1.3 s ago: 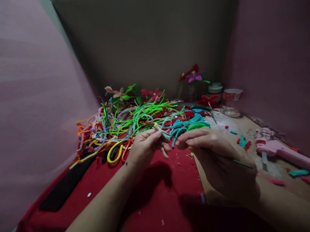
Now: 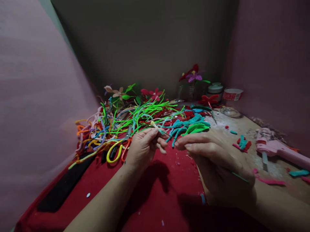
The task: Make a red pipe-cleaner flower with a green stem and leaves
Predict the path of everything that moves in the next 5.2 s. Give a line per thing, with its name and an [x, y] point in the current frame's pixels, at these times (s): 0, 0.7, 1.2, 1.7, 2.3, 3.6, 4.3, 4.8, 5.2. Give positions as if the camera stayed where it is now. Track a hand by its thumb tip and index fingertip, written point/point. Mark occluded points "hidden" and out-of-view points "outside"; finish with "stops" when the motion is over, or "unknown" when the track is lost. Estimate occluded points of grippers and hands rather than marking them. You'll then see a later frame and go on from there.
green wire stem with yellow stamens: [170, 137] [169, 138] [169, 137] [169, 139] [167, 149] [164, 146] [169, 137] [175, 142] [176, 143]
small perforated spool of yellow thread: [212, 153] [212, 153] [212, 153] [212, 153] [212, 153] [212, 153] [211, 152] [200, 150] [191, 151]
left hand: [161, 130]/[166, 137] [159, 130]/[163, 131] [158, 130]/[161, 130] [161, 131]/[165, 132] [164, 134]/[167, 139] [179, 130]/[174, 136] [174, 135]/[171, 139] [180, 139]/[179, 145] [181, 141]/[182, 149]
right hand: [195, 154]/[186, 155] [196, 156]/[184, 156] [195, 164]/[181, 159] [189, 169]/[174, 164] [184, 158]/[171, 155] [192, 130]/[189, 129] [211, 156]/[204, 149] [203, 148]/[192, 139] [195, 149]/[182, 142]

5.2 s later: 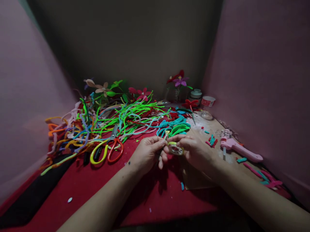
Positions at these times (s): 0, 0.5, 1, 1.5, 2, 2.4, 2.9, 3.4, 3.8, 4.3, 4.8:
green wire stem with yellow stamens: [163, 143] [165, 142] [166, 143] [167, 142] [169, 141] [169, 139] [170, 139] [170, 139] stops
left hand: [167, 141]/[168, 148] [169, 142]/[169, 149] [169, 142]/[169, 151] [170, 141]/[170, 150] [172, 141]/[171, 149] [169, 144]/[167, 134] [168, 146]/[173, 138] [168, 147]/[172, 140] [170, 142]/[170, 140] stops
right hand: [178, 148]/[168, 142] [169, 145]/[170, 143] [171, 140]/[173, 141] [170, 140]/[171, 139] [172, 140]/[171, 139] [172, 138]/[171, 138] [171, 138]/[170, 137] [174, 139]/[171, 139] [173, 139]/[171, 137] [174, 141]/[173, 139] [172, 142]/[171, 138]

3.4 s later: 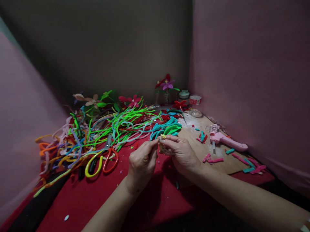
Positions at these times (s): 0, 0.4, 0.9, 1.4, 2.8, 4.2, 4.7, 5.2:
left hand: [158, 149]/[162, 142] [159, 145]/[160, 142] [157, 145]/[159, 142] [158, 147]/[159, 144] [154, 145]/[152, 152] [153, 143]/[153, 149] [156, 148]/[156, 154] [157, 148]/[159, 148]
right hand: [162, 141]/[160, 141] [161, 141]/[160, 140] [161, 144]/[160, 141] [160, 144]/[158, 140] [158, 146]/[156, 143] [158, 144]/[155, 146] [158, 146]/[158, 148] [158, 143]/[158, 143]

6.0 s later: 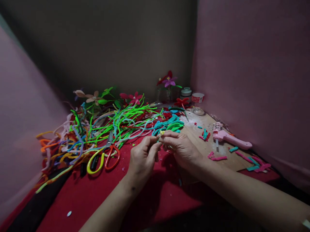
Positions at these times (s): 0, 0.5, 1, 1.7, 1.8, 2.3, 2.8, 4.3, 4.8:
left hand: [160, 143]/[161, 145] [158, 144]/[160, 148] [160, 143]/[160, 145] [160, 143]/[161, 152] [161, 144]/[162, 151] [159, 141]/[159, 151] [158, 143]/[160, 149] [159, 142]/[158, 142] [155, 143]/[157, 145]
right hand: [162, 140]/[161, 139] [160, 145]/[156, 142] [160, 138]/[159, 139] [161, 143]/[161, 141] [160, 141]/[161, 139] [159, 140]/[158, 139] [159, 141]/[161, 140] [159, 139]/[159, 139] [155, 139]/[154, 139]

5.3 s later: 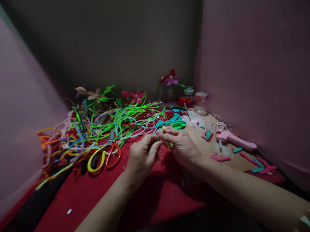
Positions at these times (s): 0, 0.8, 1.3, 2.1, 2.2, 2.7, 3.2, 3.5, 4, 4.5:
small perforated spool of yellow thread: [169, 144] [173, 146] [175, 149] [174, 149] [174, 148] [173, 147] [174, 147] [173, 148] [171, 148] [170, 148]
left hand: [161, 142]/[162, 142] [162, 142]/[163, 147] [162, 140]/[161, 148] [162, 141]/[159, 148] [161, 141]/[160, 147] [163, 142]/[163, 149] stops
right hand: [161, 135]/[160, 136] [164, 139]/[164, 138] [164, 142]/[160, 139] [164, 141]/[161, 142] [165, 141]/[161, 141] [164, 139]/[163, 140] [165, 139]/[164, 137] [163, 141]/[161, 141] [163, 139]/[163, 139] [164, 139]/[163, 142]

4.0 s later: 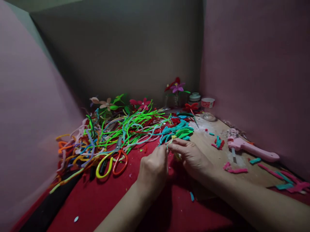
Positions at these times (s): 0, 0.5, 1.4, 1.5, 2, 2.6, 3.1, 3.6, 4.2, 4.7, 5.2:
left hand: [168, 153]/[169, 156] [168, 149]/[168, 155] [167, 149]/[167, 154] [167, 151]/[168, 155] [168, 149]/[167, 155] [168, 152]/[168, 152] [168, 149]/[168, 156] [167, 148]/[167, 155] [170, 150]/[169, 159] [167, 146]/[168, 152] [168, 150]/[168, 153]

